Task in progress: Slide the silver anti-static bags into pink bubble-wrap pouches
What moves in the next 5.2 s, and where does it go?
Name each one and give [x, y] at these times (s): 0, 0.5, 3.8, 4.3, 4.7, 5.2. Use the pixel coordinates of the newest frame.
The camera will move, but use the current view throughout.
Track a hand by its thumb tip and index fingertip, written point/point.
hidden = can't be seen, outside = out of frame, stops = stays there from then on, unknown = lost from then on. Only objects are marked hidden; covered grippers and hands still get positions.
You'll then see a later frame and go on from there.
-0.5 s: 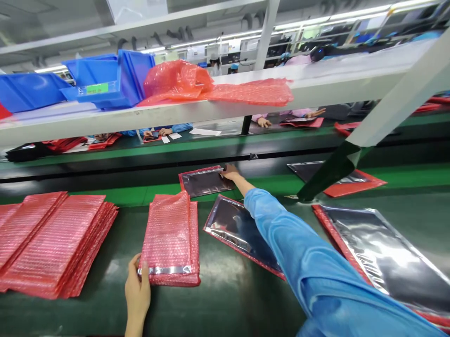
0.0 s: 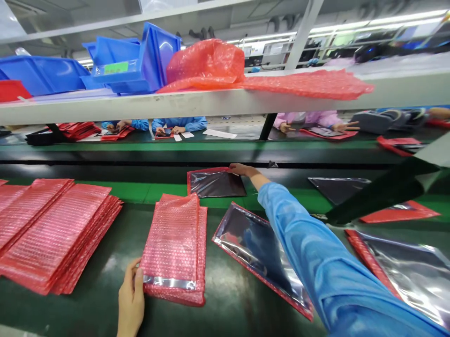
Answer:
silver anti-static bag: [217, 183] [245, 188] outside outside outside outside
pink bubble-wrap pouch: [191, 183] [229, 195] [254, 236] [260, 249] [259, 239] [282, 263]
left hand: [139, 270]/[141, 262] [128, 308]/[114, 286] [258, 275]/[254, 264] [271, 295]/[272, 283] [253, 291]/[247, 284] [269, 301]/[262, 297]
right hand: [225, 171]/[229, 173] [270, 186]/[278, 190] outside outside outside outside

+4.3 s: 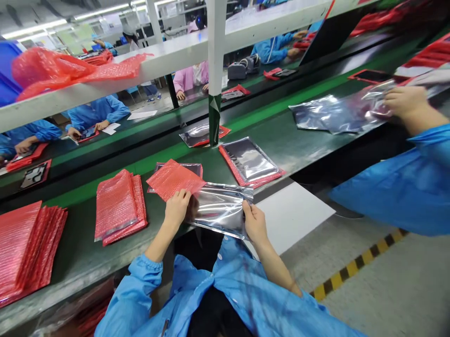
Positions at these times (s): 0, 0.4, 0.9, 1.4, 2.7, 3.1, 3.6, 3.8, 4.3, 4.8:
silver anti-static bag: [218, 208] [220, 201] [217, 201] [205, 244] [214, 264] [211, 266] [208, 262] [206, 262] [204, 261] [208, 260]
pink bubble-wrap pouch: [176, 181] [176, 177] [179, 180] [187, 190] [203, 209] [191, 211] [186, 208] [182, 211] [187, 207] [193, 205]
left hand: [186, 199]/[188, 194] [181, 204]/[179, 204] [174, 199]/[177, 201] [185, 206]/[189, 208] [182, 243]/[184, 241] [176, 256]/[178, 254] [174, 247]/[174, 251] [173, 253]/[172, 257] [164, 220]/[166, 229] [169, 209]/[170, 217]
right hand: [244, 201]/[242, 213] [250, 204]/[243, 212] [244, 210]/[237, 213] [226, 224]/[223, 204] [235, 241]/[231, 239] [225, 237]/[220, 235] [217, 230]/[217, 231] [213, 229]/[213, 231] [207, 241]/[207, 243] [213, 244]/[212, 244]

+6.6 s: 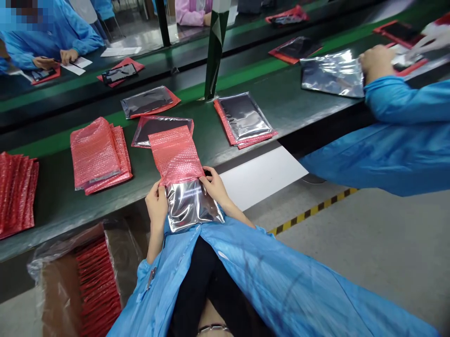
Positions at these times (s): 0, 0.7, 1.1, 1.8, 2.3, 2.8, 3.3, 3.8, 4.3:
silver anti-static bag: [192, 202] [191, 210] [197, 229] [111, 166] [94, 178] [102, 180] stops
pink bubble-wrap pouch: [176, 155] [177, 168] [186, 193] [139, 185] [85, 154] [92, 154] stops
silver anti-static bag: [146, 101] [146, 101] [146, 101] [146, 101] [146, 101] [118, 109] [97, 93] [146, 118] [158, 131]
pink bubble-wrap pouch: [162, 107] [162, 107] [162, 107] [162, 107] [162, 107] [143, 123] [129, 116] [156, 150] [159, 158]
left hand: [161, 185]/[165, 181] [160, 207]/[165, 204] [169, 236]/[174, 236] [70, 183]/[74, 196] [82, 189]/[85, 188] [86, 198]/[84, 194] [85, 197]/[86, 195] [85, 196]/[80, 191] [103, 199]/[95, 187]
right hand: [200, 178]/[202, 169] [210, 187]/[212, 193] [220, 215]/[226, 222] [142, 130]/[171, 145] [123, 172]/[130, 177] [149, 106]/[156, 109] [131, 100]/[135, 101] [178, 134]/[181, 133] [187, 151]/[194, 163]

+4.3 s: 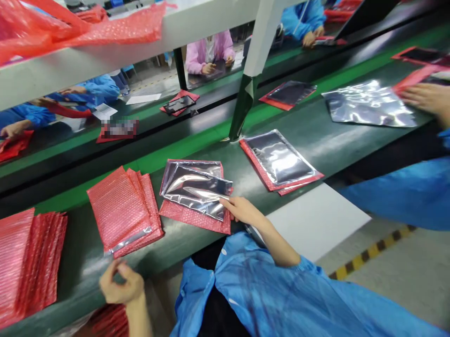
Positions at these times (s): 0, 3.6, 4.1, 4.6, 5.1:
silver anti-static bag: [197, 192] [235, 222] [230, 208] [240, 220] [231, 270]
pink bubble-wrap pouch: [195, 216] [188, 181] [182, 181] [188, 186] [202, 199]
left hand: [131, 262]/[122, 250] [199, 208]/[201, 200] [185, 211]/[184, 214] [185, 215]/[190, 213] [203, 228]/[201, 225]
right hand: [220, 200]/[228, 212] [268, 206]/[254, 215] [267, 203]/[255, 213] [267, 219]/[250, 224] [236, 229]/[235, 204]

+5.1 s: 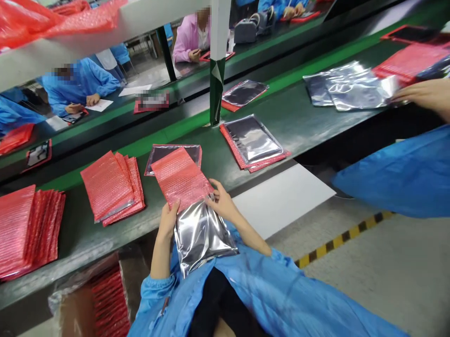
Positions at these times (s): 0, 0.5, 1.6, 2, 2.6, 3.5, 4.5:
silver anti-static bag: [202, 234] [198, 242] [193, 248] [194, 249] [194, 249] [204, 248] [180, 288]
pink bubble-wrap pouch: [181, 178] [179, 185] [175, 197] [177, 196] [179, 198] [183, 202] [169, 275]
left hand: [180, 200]/[181, 201] [175, 217]/[167, 213] [161, 232]/[162, 229] [162, 237]/[162, 234] [165, 227]/[164, 223] [176, 245]/[176, 238] [149, 272]/[146, 284]
right hand: [207, 200]/[210, 181] [210, 202]/[205, 199] [205, 223]/[203, 222] [207, 231]/[209, 213] [207, 232]/[209, 210] [212, 213]/[211, 206] [229, 242]/[246, 249]

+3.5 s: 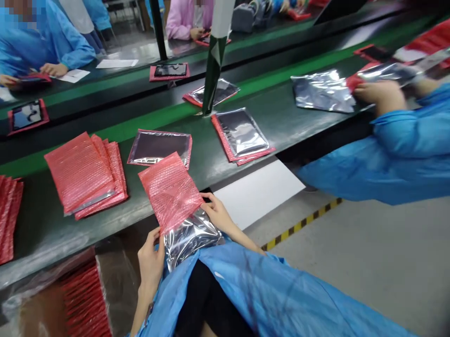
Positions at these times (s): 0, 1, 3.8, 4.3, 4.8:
silver anti-static bag: [191, 238] [174, 289] [46, 232] [46, 232] [35, 233]
pink bubble-wrap pouch: [171, 192] [164, 277] [39, 200] [37, 198] [22, 198]
silver anti-static bag: [214, 92] [214, 92] [176, 99] [141, 95] hidden
pink bubble-wrap pouch: [193, 99] [193, 99] [175, 123] [135, 122] hidden
stack of filled pink pouches: [94, 180] [94, 180] [52, 210] [51, 209] [35, 212]
left hand: [162, 235]/[162, 229] [134, 269]/[129, 281] [72, 228]/[71, 233] [73, 226]/[70, 230] [103, 192]/[96, 192]
right hand: [200, 203]/[198, 196] [223, 233]/[237, 239] [192, 93]/[201, 92] [163, 90]/[167, 96] unknown

